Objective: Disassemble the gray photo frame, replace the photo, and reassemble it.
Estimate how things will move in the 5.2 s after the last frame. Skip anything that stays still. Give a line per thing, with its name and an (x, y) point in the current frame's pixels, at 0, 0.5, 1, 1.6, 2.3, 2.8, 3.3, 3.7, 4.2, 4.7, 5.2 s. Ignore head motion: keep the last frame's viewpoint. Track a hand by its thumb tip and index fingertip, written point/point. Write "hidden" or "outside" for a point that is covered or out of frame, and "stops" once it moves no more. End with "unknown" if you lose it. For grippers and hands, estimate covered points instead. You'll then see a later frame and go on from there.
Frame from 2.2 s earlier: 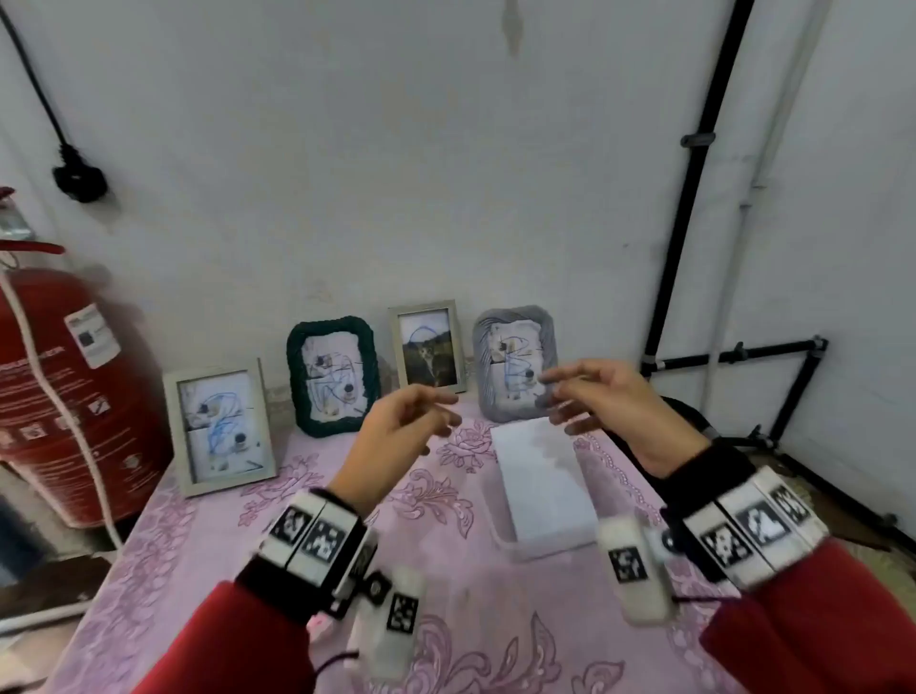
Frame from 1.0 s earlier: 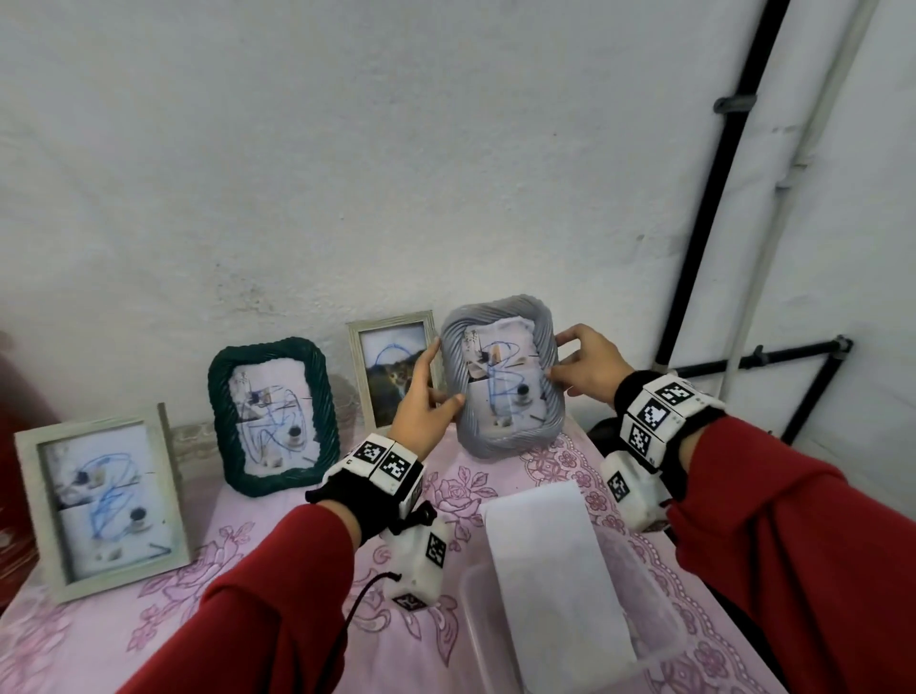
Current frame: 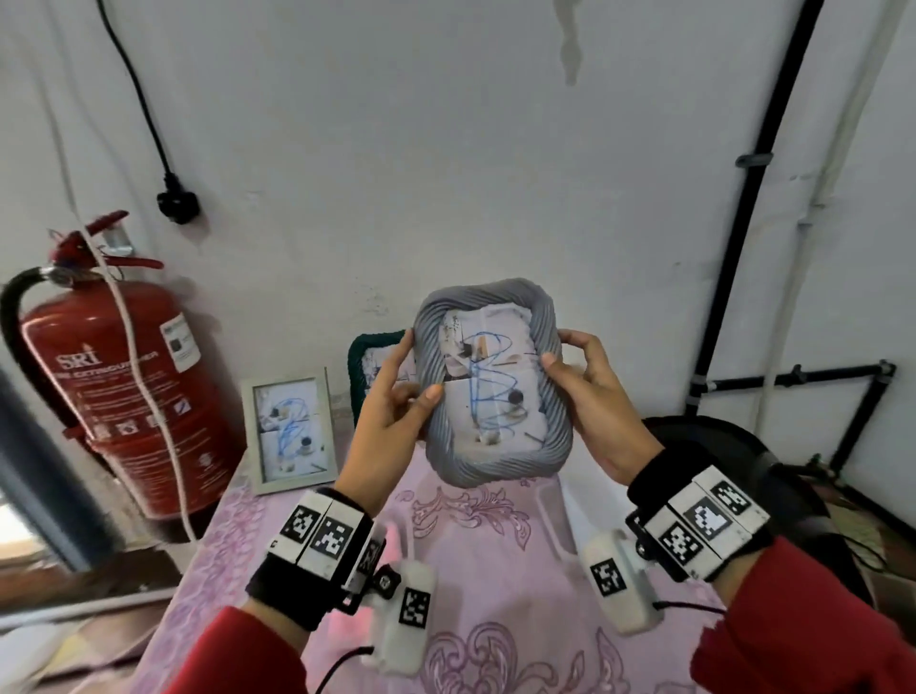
gray woven photo frame: (491, 382) (464, 479) (464, 493) (466, 514) (487, 548) (452, 574) (427, 589) (430, 601) stops
brown backing board with stand: hidden hidden hidden (468, 511) (490, 546) (456, 571) (428, 585) (430, 594) stops
original photo with rounded corners and white back: (492, 382) (461, 477) hidden hidden hidden hidden hidden hidden hidden hidden hidden
clear plastic tub with pink cloth: (365, 594) (365, 594) (365, 594) (365, 594) (347, 580) (300, 598) (252, 609) (251, 611) (254, 601) stops
left hand: (435, 387)/(414, 330) (417, 489)/(392, 436) (494, 523)/(459, 451) (412, 519)/(415, 477) (425, 560)/(420, 527) (364, 572)/(358, 534) (315, 582)/(305, 548) (322, 583)/(304, 547) (405, 645)/(374, 585) (397, 659)/(368, 587) (384, 660)/(368, 590)
right hand: (544, 351)/(546, 334) (511, 446)/(515, 422) (506, 464)/(489, 442) (491, 514)/(520, 459) (497, 537)/(536, 470) (462, 558)/(494, 485) (429, 574)/(473, 513) (442, 590)/(475, 538) (473, 638)/(483, 552) (482, 641)/(481, 559) (490, 634)/(484, 560)

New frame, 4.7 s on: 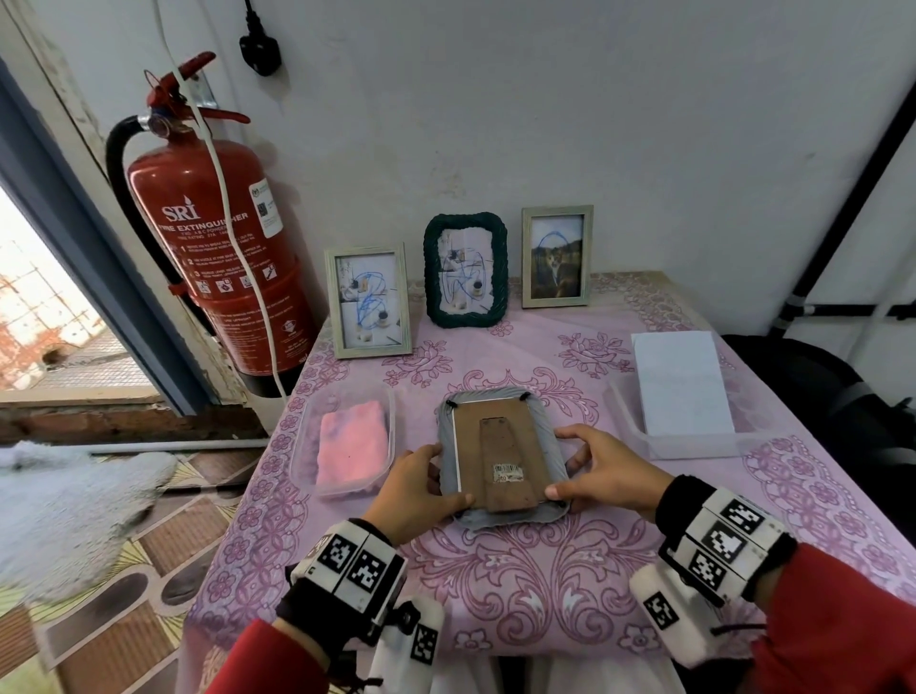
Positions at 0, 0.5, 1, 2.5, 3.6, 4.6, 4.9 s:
gray woven photo frame: (501, 458) (503, 458) (510, 467) (513, 472) stops
left hand: (470, 499)/(443, 443) (459, 498)/(443, 444) (464, 500)/(447, 450) (466, 410)/(457, 404) (470, 417)/(456, 399) (519, 475)/(488, 457) (504, 475)/(477, 453)
right hand: (548, 497)/(550, 433) (556, 493)/(552, 435) (566, 504)/(559, 448) (529, 406)/(534, 400) (540, 413)/(535, 394) (549, 477)/(543, 435) (542, 467)/(542, 434)

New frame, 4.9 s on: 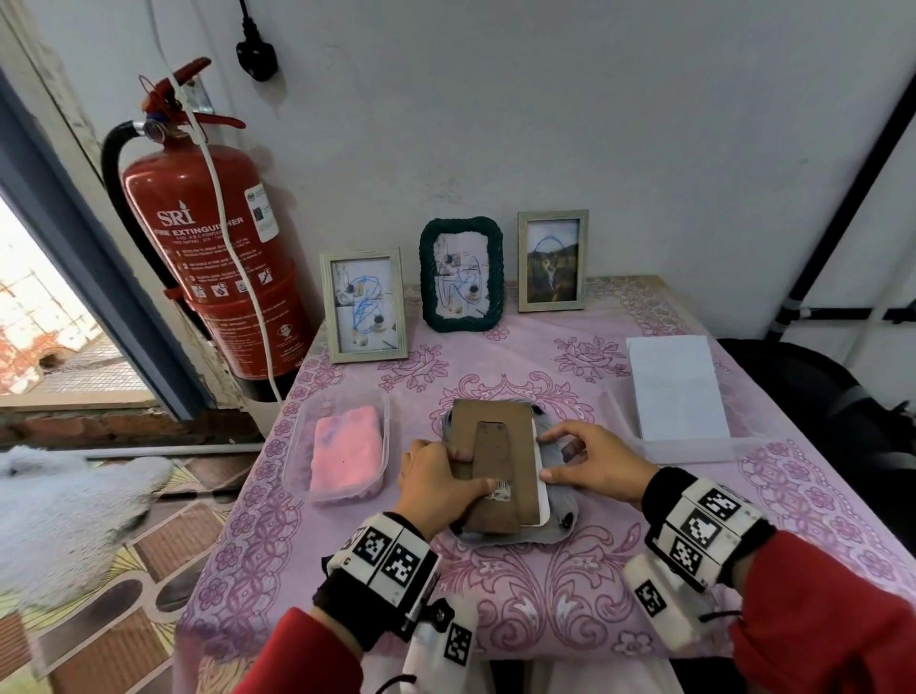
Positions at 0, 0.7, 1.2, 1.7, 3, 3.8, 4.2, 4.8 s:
brown backing board with stand: (495, 464) (459, 461) (407, 474) (402, 486) (403, 493) (388, 494) stops
clear plastic tub with pink cloth: (341, 449) (341, 449) (304, 447) (301, 451) (302, 407) stops
left hand: (498, 481)/(471, 458) (447, 456)/(422, 422) (381, 471)/(361, 434) (383, 482)/(359, 446) (359, 428)/(342, 402) (424, 494)/(413, 446) (475, 468)/(449, 454) (465, 466)/(448, 457)

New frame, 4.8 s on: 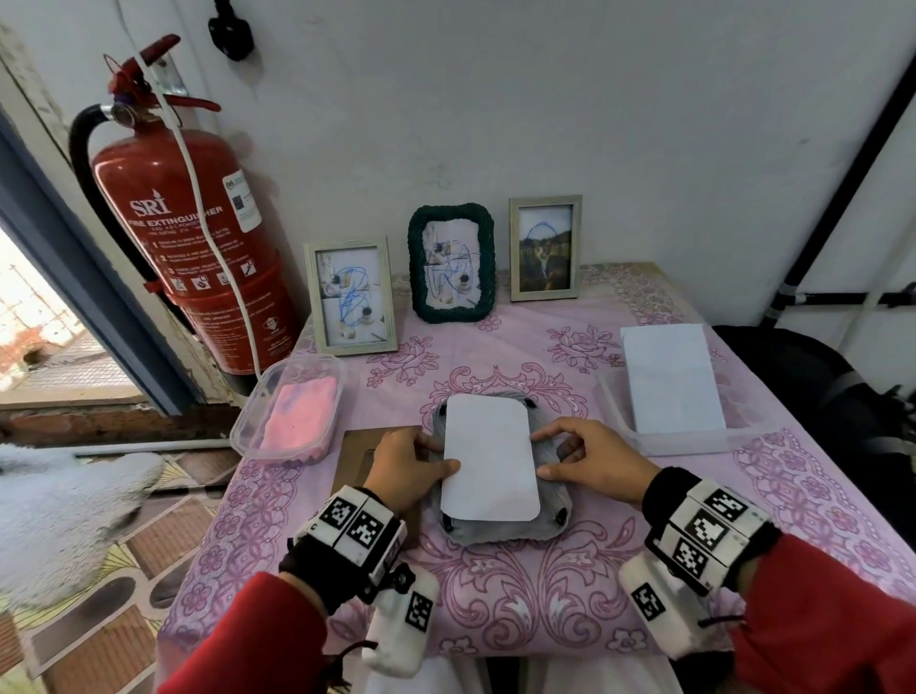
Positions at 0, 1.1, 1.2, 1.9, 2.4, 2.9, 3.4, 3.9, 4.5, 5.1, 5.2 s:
original photo with rounded corners and white back: (490, 458) (416, 406) (415, 404) (374, 389) (377, 397) (381, 403) (390, 407) (411, 405) (527, 419) (609, 441) (618, 447)
left hand: (457, 461)/(439, 452) (384, 399)/(370, 389) (380, 400)/(367, 391) (336, 390)/(323, 379) (339, 400)/(326, 391) (343, 405)/(330, 395) (352, 408)/(340, 397) (370, 410)/(356, 396) (493, 411)/(482, 391) (586, 437)/(570, 415) (599, 448)/(578, 421)
right hand: (538, 473)/(530, 437) (526, 474)/(533, 422) (527, 471)/(536, 427) (535, 439)/(539, 439) (537, 437)/(539, 438) (529, 441)/(532, 433) (531, 444)/(536, 436) (535, 429)/(534, 420) (608, 427)/(619, 394) (620, 419)/(625, 404) (619, 417)/(624, 403)

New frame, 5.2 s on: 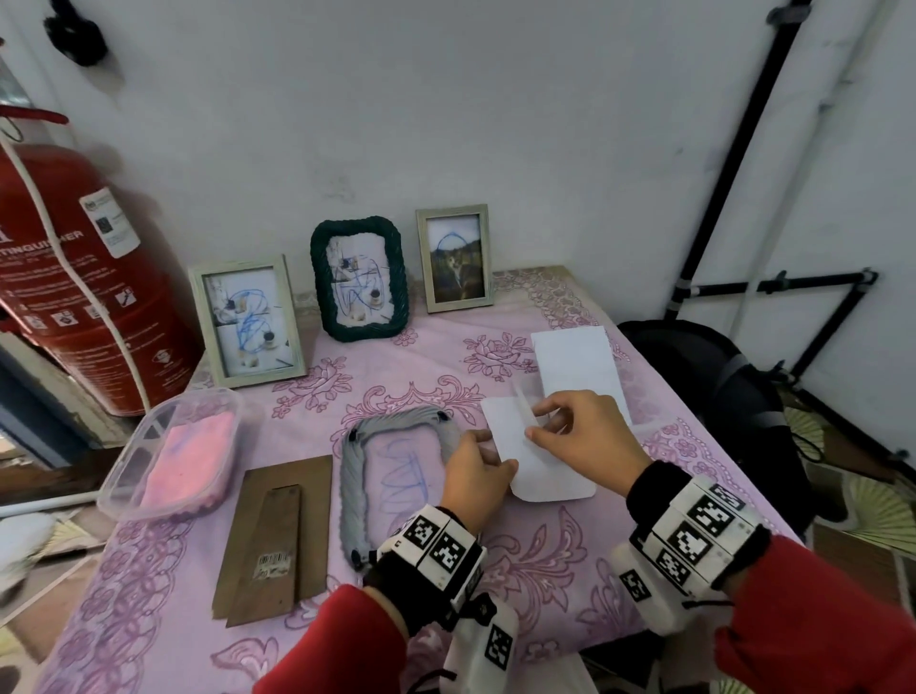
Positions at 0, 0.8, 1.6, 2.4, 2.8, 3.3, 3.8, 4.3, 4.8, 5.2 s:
original photo with rounded corners and white back: (535, 452) (517, 434) stops
replacement photo with rounded corners and white back: (578, 371) (578, 371) (583, 382) (587, 345) (525, 313) (434, 358) (403, 441) (414, 471) (412, 483) (413, 487)
left hand: (511, 458)/(491, 432) (504, 418)/(499, 400) (543, 363)/(533, 337) (551, 332)/(543, 307) (495, 331)/(482, 302) (403, 370)/(388, 341) (361, 455)/(352, 409) (372, 485)/(364, 441) (369, 491)/(358, 450) (370, 491)/(353, 447)
right hand: (525, 427)/(531, 411) (556, 397)/(548, 395) (609, 350)/(617, 335) (615, 297)/(616, 296) (564, 276)/(567, 260) (463, 362)/(472, 333) (425, 443)/(431, 390) (436, 467)/(436, 422) (436, 482)/(425, 446) (436, 486)/(425, 459)

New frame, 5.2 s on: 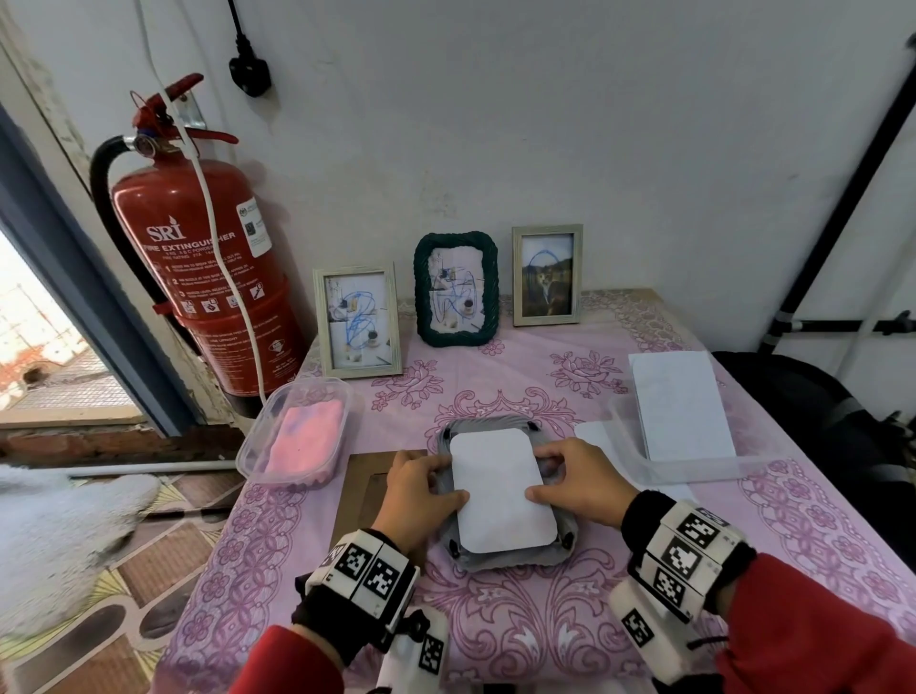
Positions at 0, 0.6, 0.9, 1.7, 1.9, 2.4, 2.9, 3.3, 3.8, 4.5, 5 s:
brown backing board with stand: (369, 498) (369, 498) (369, 498) (388, 517) (396, 514) (402, 503) (406, 451) (466, 468) (501, 482) (506, 487) (505, 490)
replacement photo with rounded corners and white back: (502, 489) (502, 489) (503, 488) (502, 489) (502, 488) (503, 488) (502, 488) (524, 489) hidden hidden hidden
left hand: (463, 487)/(447, 444) (462, 484)/(448, 444) (440, 463)/(434, 434) (405, 516)/(357, 490) (409, 514)/(365, 489) (399, 481)/(363, 452) (372, 428)/(367, 396) (431, 447)/(420, 418) (468, 465)/(452, 441) (473, 474)/(453, 446) (468, 476)/(445, 448)
right hand: (529, 491)/(517, 464) (529, 494)/(515, 463) (528, 493)/(517, 462) (528, 494)/(517, 460) (529, 494)/(520, 458) (528, 493)/(521, 457) (529, 493)/(518, 461) (533, 487)/(520, 462) (543, 455)/(523, 450) (537, 471)/(529, 446) (534, 476)/(523, 451)

